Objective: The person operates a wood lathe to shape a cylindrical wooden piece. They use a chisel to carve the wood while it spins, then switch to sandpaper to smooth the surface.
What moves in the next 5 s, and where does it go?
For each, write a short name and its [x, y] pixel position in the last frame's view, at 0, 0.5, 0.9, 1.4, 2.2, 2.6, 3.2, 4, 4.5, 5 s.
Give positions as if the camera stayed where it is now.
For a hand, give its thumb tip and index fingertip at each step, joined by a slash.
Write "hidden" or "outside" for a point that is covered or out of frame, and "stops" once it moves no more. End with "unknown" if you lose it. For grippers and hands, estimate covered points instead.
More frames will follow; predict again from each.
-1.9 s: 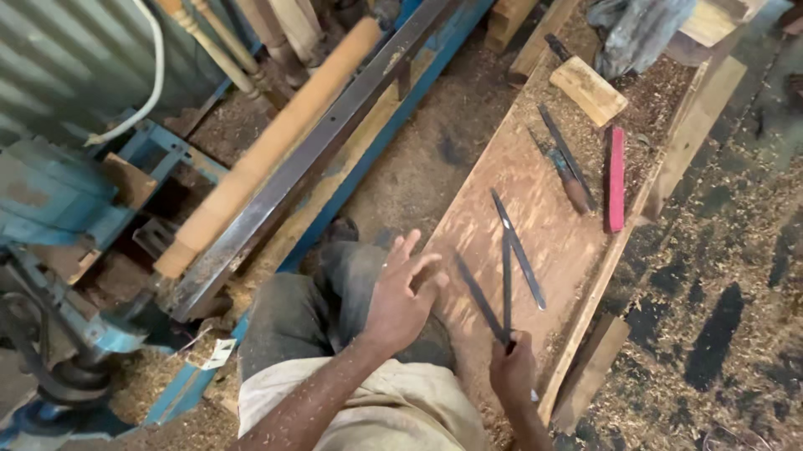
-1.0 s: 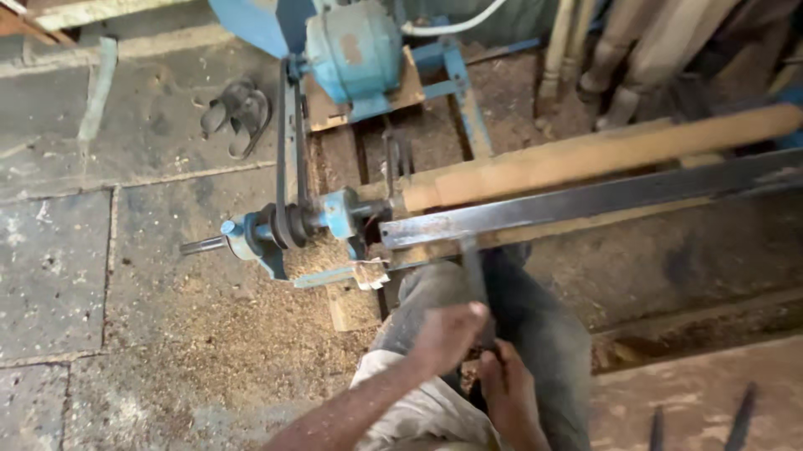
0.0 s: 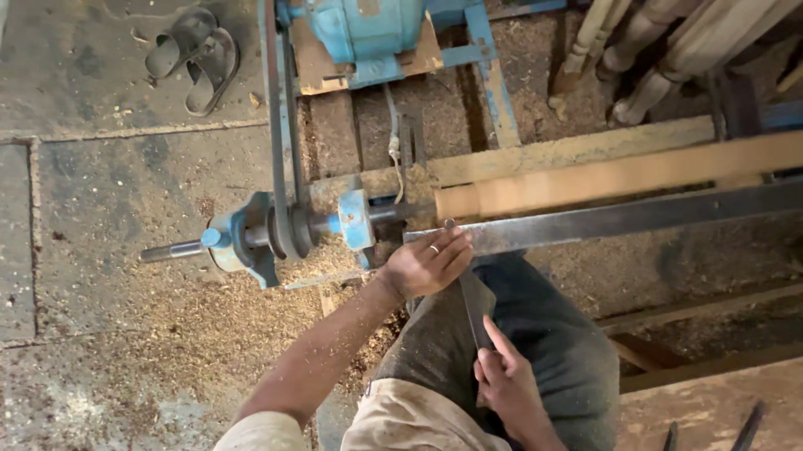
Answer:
flat steel turning chisel: [470, 301] [478, 297] [481, 296] [482, 295] [511, 357] [535, 367] [562, 385] [525, 355] [533, 365] [493, 344]
left hand: [458, 260]/[466, 247] [456, 260]/[461, 246] [456, 256]/[459, 243] [454, 255]/[460, 243] [472, 307]/[478, 319] [484, 327]/[495, 313] [543, 412]/[547, 373] [495, 336]/[503, 313] [493, 348]/[499, 313] [472, 301]/[466, 274]
right hand: [479, 352]/[482, 317] [495, 349]/[494, 315] [502, 344]/[501, 308] [508, 341]/[506, 304] [538, 404]/[539, 367] [562, 406]/[564, 376] [615, 419]/[593, 375] [539, 387]/[543, 370] [549, 393]/[556, 376] [509, 403]/[507, 393]

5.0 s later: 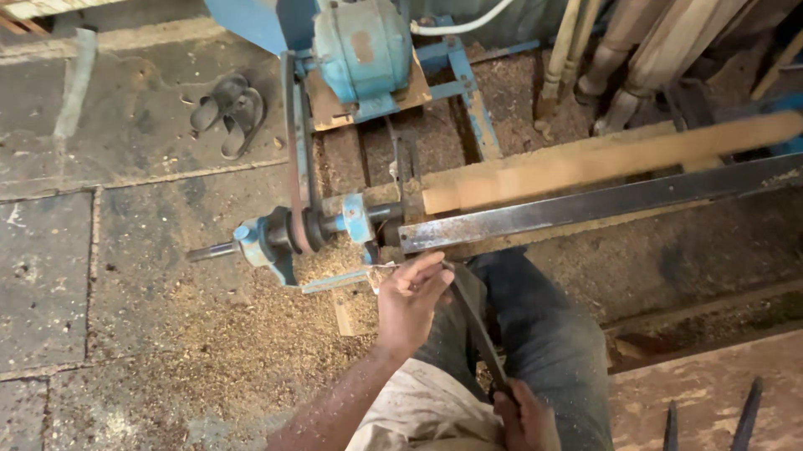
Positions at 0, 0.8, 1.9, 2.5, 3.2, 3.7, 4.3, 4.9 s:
flat steel turning chisel: [477, 328] [467, 281] [468, 282] [492, 308] [464, 297] [462, 284] [549, 307] [759, 444]
left hand: [447, 277]/[442, 256] [448, 263]/[466, 244] [447, 260]/[462, 240] [482, 323]/[486, 317] [441, 274]/[463, 252] [444, 265]/[462, 243] [426, 250]/[444, 239] [413, 279]/[425, 262]
right hand: [501, 394]/[500, 387] [473, 353]/[476, 330] [475, 353]/[477, 330] [532, 361]/[518, 310] [472, 341]/[470, 329] [473, 335]/[474, 310] [551, 375]/[549, 351] outside

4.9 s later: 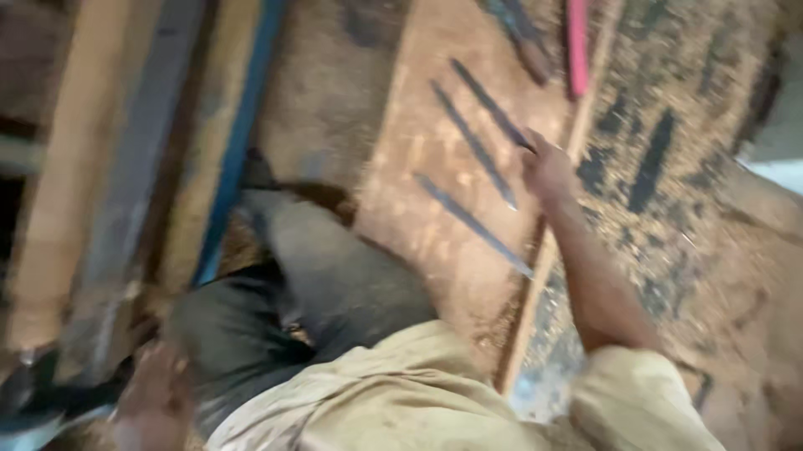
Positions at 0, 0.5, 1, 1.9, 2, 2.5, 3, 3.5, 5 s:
flat steel turning chisel: [474, 225] [459, 209] [306, 232] [211, 320] [216, 313] [205, 331] [199, 303] [204, 336] [201, 342]
left hand: [180, 367]/[167, 345] [214, 360]/[206, 345] [292, 302]/[296, 281] [231, 392]/[227, 363] [161, 394]/[124, 377] [129, 352]/[115, 335] [202, 351]/[225, 347] [134, 358]/[111, 335] [132, 358]/[106, 336]
right hand: [523, 149]/[524, 127] [488, 241]/[494, 225] [355, 271]/[343, 274] [264, 352]/[270, 346] [266, 344]/[278, 346] [274, 345]/[257, 314] [280, 329]/[289, 313] [271, 353]/[267, 330] [256, 364]/[243, 333]

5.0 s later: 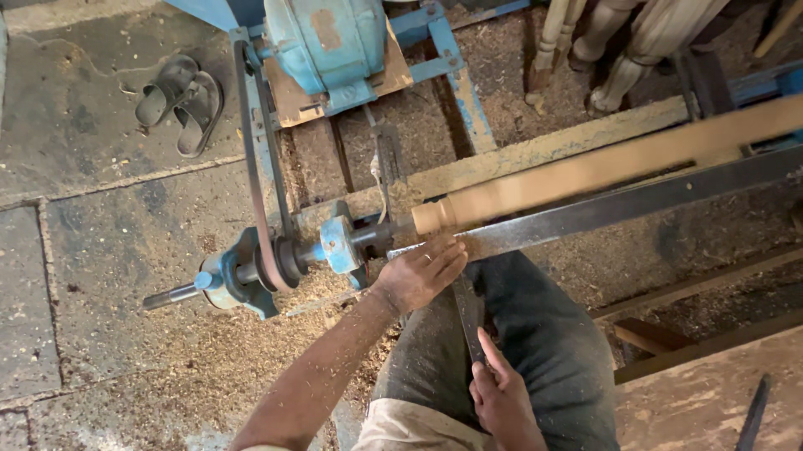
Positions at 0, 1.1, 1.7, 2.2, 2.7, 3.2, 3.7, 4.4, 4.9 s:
flat steel turning chisel: [467, 313] [482, 308] [470, 321] [459, 318] [488, 306] [473, 312] [465, 313] [452, 314] [484, 306]
right hand: [472, 367]/[474, 333] [502, 356]/[502, 321] [475, 363]/[478, 330] [457, 364]/[465, 331] [513, 349]/[510, 313] [490, 359]/[491, 327] [473, 364]/[475, 329] [451, 363]/[463, 334] [503, 352]/[501, 316]

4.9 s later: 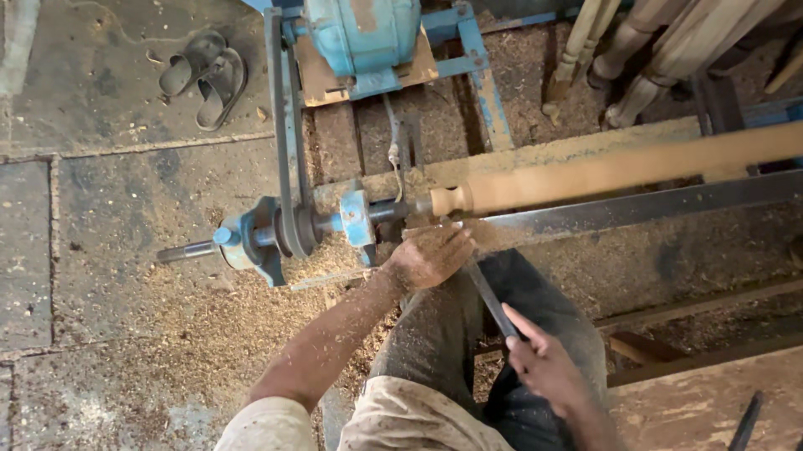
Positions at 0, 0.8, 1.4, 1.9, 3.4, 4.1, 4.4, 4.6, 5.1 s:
flat steel turning chisel: [489, 298] [462, 307] [463, 306] [466, 296] [454, 303] [461, 301] [463, 304] [463, 304] [468, 311]
left hand: [451, 263]/[469, 244] [452, 264]/[465, 248] [446, 269]/[458, 251] [443, 266]/[454, 247] [446, 269]/[454, 252] [448, 267]/[454, 249] [450, 267]/[456, 250] [448, 270]/[455, 252] [452, 277]/[463, 259]
right hand: [505, 344]/[504, 311] [460, 356]/[468, 328] [478, 358]/[485, 328] [496, 353]/[502, 320] [474, 361]/[484, 336] [486, 357]/[491, 322] [488, 354]/[495, 328] [486, 355]/[492, 325] [492, 362]/[493, 331]

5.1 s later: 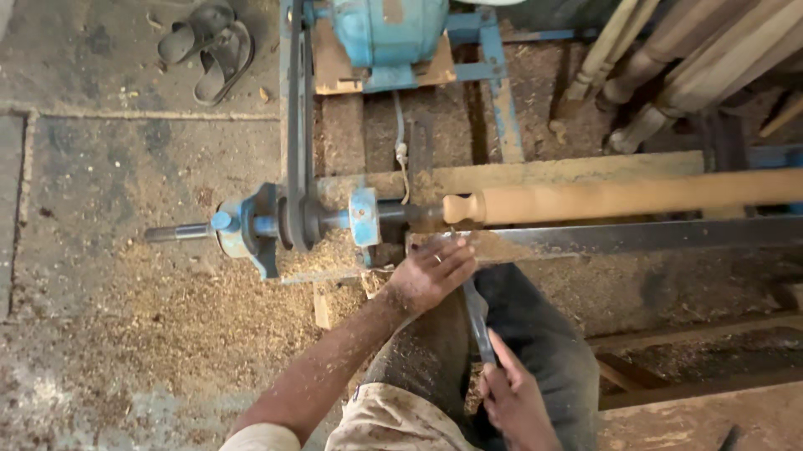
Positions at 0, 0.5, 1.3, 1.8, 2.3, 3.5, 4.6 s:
flat steel turning chisel: [477, 317] outside [586, 440] stops
narrow dark steel chisel: hidden hidden [763, 430] outside hidden [449, 293] [405, 313]
left hand: [459, 280]/[473, 263] [499, 336]/[509, 292] [402, 300]/[397, 285] [381, 324]/[375, 307] [408, 294]/[398, 259] [434, 258]/[435, 241] [416, 251]/[415, 247]
right hand: [487, 369]/[489, 337] outside/[563, 427] outside outside [648, 377]/[647, 376] [456, 324]/[456, 298] [389, 330]/[410, 304]

